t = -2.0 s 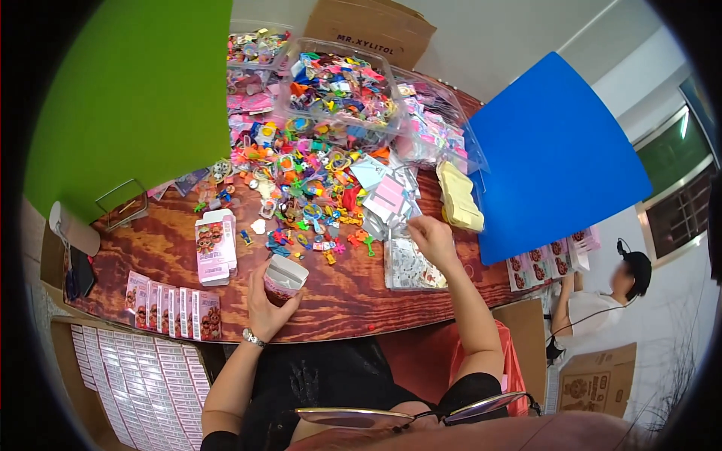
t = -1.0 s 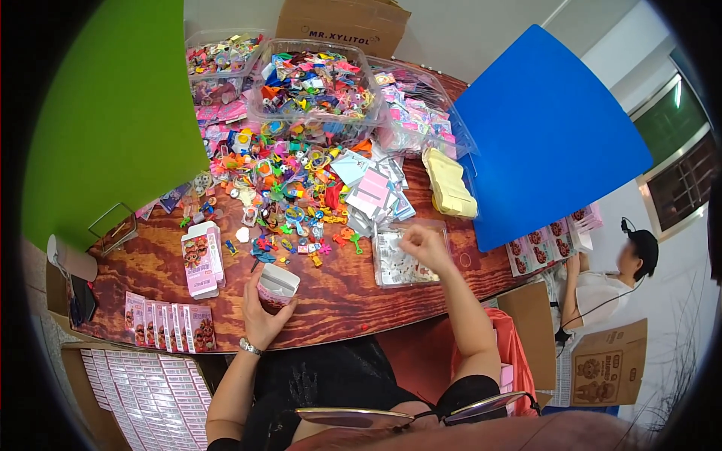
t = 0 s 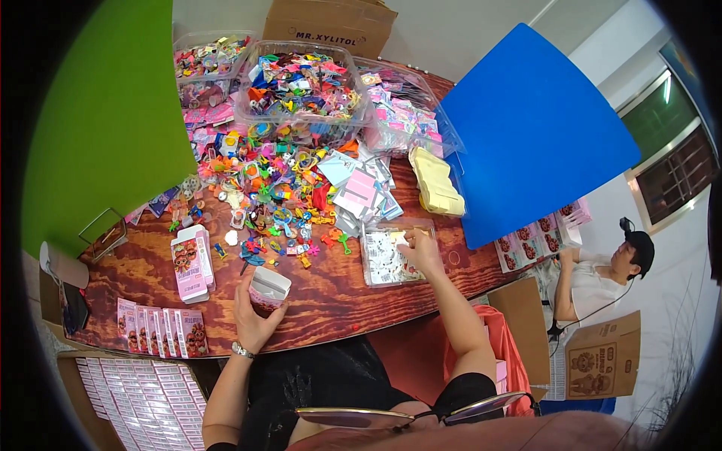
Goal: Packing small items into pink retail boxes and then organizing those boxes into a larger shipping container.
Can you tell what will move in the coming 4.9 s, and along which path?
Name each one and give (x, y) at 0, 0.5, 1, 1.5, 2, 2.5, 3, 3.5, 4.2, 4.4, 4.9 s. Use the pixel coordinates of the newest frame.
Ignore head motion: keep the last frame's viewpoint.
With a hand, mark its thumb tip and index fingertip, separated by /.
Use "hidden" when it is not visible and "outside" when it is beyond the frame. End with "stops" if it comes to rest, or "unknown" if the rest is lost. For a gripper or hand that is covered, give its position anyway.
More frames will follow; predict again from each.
pink retail box: (269, 292) (280, 282) (258, 288) (260, 293) (257, 299) (250, 305) (249, 304) (247, 306) (239, 311) (231, 313) (188, 333)
small yellow sticker card: (410, 238) (335, 251) hidden hidden hidden hidden hidden hidden hidden hidden hidden
left hand: (281, 304)/(252, 273) (296, 294)/(270, 266) (288, 296)/(251, 266) (291, 301)/(258, 279) (288, 303)/(258, 282) (287, 305)/(251, 278) (286, 308)/(247, 270) (285, 305)/(231, 270) (278, 310)/(223, 276) (270, 312)/(215, 281) (211, 333)/(201, 313)
right hand: (399, 247)/(407, 239) (348, 250)/(353, 245) (287, 294)/(273, 275) (285, 301)/(276, 285) (284, 286)/(277, 273) (277, 298)/(270, 285) (276, 294)/(262, 284) (279, 296)/(268, 281) (275, 306)/(261, 288) (268, 307)/(255, 293) (213, 286)/(200, 271)

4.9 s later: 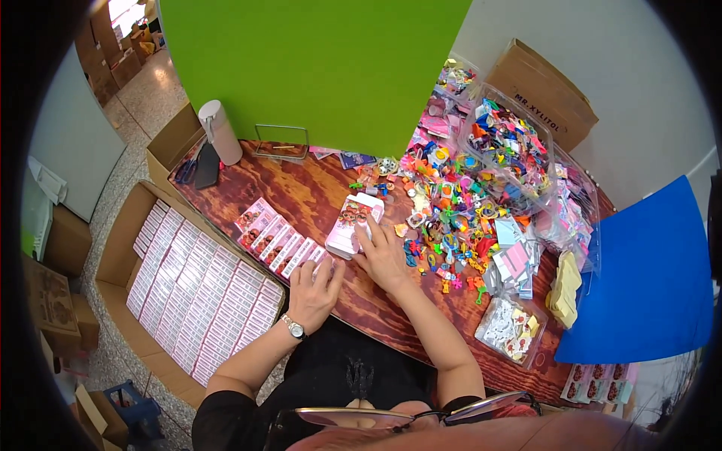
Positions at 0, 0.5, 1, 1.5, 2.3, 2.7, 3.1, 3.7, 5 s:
pink retail box: (353, 223) (355, 222) (358, 227) (378, 252) (395, 278) (396, 276) (390, 278) (392, 277) (382, 286)
left hand: (332, 284)/(339, 264) (324, 275)/(331, 258) (358, 270)/(349, 244) (394, 273)/(370, 240) (397, 293)/(391, 263) (391, 289)/(395, 266) (391, 293)/(385, 252) (385, 290)/(387, 256) (389, 301)/(378, 271)
right hand: (360, 252)/(359, 234) (358, 258)/(359, 248) (368, 262)/(366, 249) (390, 312)/(382, 301) (396, 289)/(398, 276) (415, 273)/(412, 264) (400, 281)/(402, 270) (399, 298)/(400, 276) (509, 261)/(530, 250)

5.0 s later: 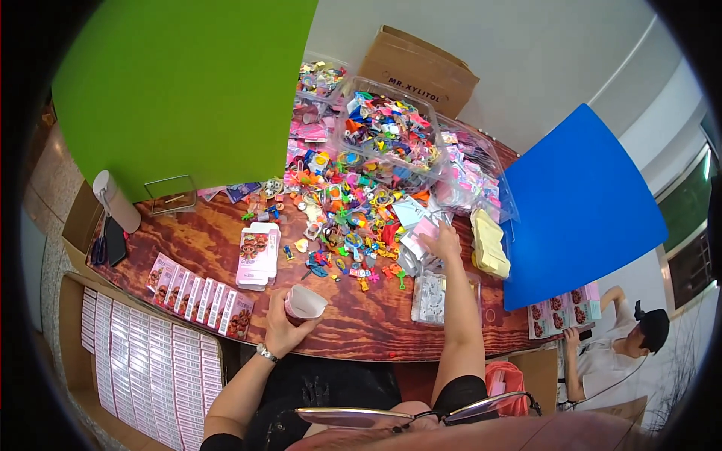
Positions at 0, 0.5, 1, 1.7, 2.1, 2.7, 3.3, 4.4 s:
pink retail box: (302, 304) (305, 303) (309, 295) (306, 297) (307, 294) (310, 300) (310, 299) (305, 277)
flat pink sachet: (426, 231) (421, 232) (343, 280) (313, 292) hidden hidden hidden hidden
white plastic ring toy: hidden hidden hidden hidden hidden hidden (330, 209) (317, 255)
left hand: (316, 317)/(294, 291) (323, 318)/(301, 292) (326, 311)/(298, 283) (317, 308)/(296, 283) (319, 310)/(297, 280) (318, 313)/(296, 286) (318, 312)/(295, 284) (317, 296)/(289, 268)
right hand: (421, 238)/(439, 221) (433, 232)/(442, 220) (373, 276)/(373, 268) (327, 300)/(322, 292) (327, 291)/(318, 276) (338, 195)/(345, 185) (330, 205)/(331, 198) (314, 256)/(303, 245)

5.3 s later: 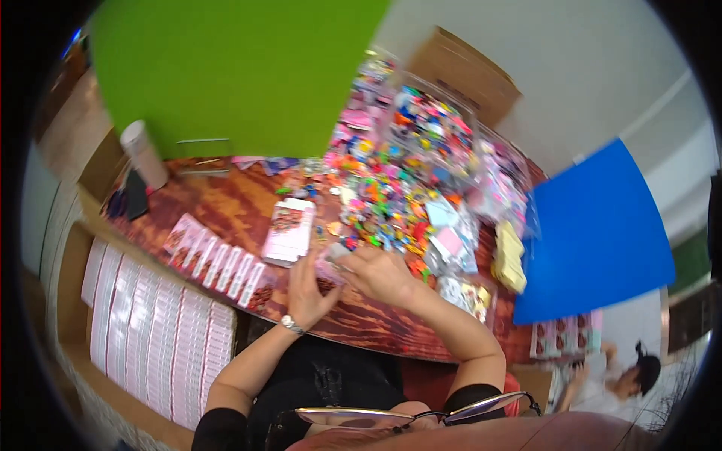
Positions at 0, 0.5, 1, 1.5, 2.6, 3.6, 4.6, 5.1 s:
pink retail box: (332, 265) (354, 285) (352, 283) (350, 283) (356, 278) (350, 287) (343, 288) (325, 290)
left hand: (339, 286)/(318, 248) (353, 299)/(345, 261) (350, 300)/(344, 261) (348, 300)/(342, 261) (360, 299)/(342, 260) (356, 304)/(345, 267) (349, 303)/(324, 256) (325, 307)/(308, 263)
right hand: (356, 267)/(351, 254) (447, 297)/(450, 291) (460, 293)/(462, 293) (467, 299)/(472, 292) (373, 292)/(381, 276) (366, 287)/(365, 279) (358, 292)/(356, 274) (339, 286)/(332, 268)

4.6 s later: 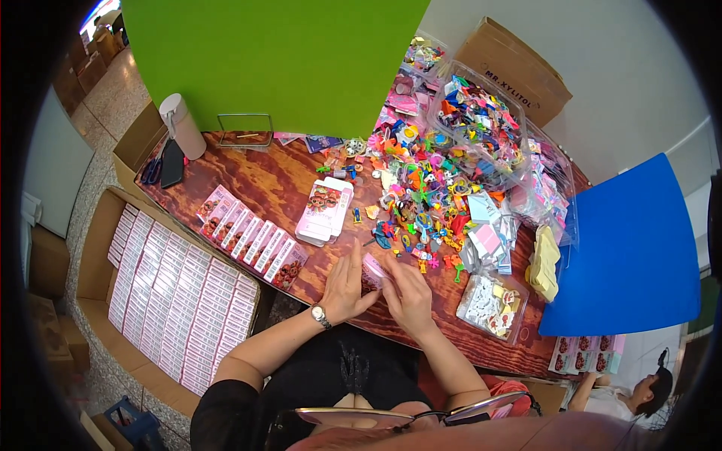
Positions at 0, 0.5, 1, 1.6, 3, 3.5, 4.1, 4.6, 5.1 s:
pink retail box: (371, 274) (352, 273) (314, 261) (286, 260) (295, 268) stops
pink retail box: (323, 210) (323, 210) (324, 209) (348, 205) (368, 258) (366, 260) (369, 267) stops
left hand: (375, 289)/(355, 239) (351, 292)/(338, 244) (316, 272)/(313, 244) (328, 265)/(304, 227) (371, 274)/(370, 245) (366, 276)/(359, 232) (366, 286)/(362, 238) (381, 295)/(366, 237) (374, 289)/(361, 248)
right hand: (386, 280)/(386, 261) (368, 271)/(363, 252) (327, 229)/(344, 195) (354, 230)/(359, 224) (380, 263)/(381, 253) (381, 268)/(379, 254) (376, 280)/(377, 263) (393, 264)/(386, 253) (481, 235)/(494, 225)

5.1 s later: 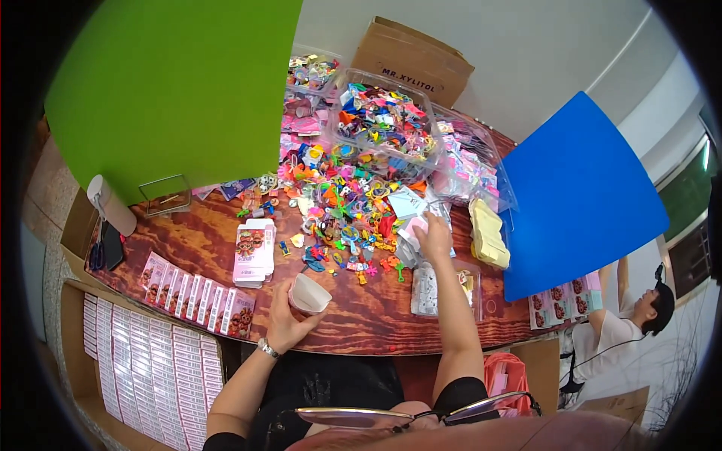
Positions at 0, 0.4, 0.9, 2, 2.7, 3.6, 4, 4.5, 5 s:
flat pink sachet: (416, 229) (424, 226) (422, 224) (289, 293) hidden hidden hidden hidden hidden
small dark plastic toy: hidden hidden hidden hidden hidden hidden (322, 229) (344, 221) (350, 218)
right hand: (412, 229)/(422, 216) (422, 234)/(435, 222) (437, 226)/(445, 222) (324, 304)/(307, 292) (367, 244)/(366, 237) (318, 299)/(313, 292) (326, 236)/(327, 219) (351, 228)/(347, 213) (354, 231)/(350, 217)

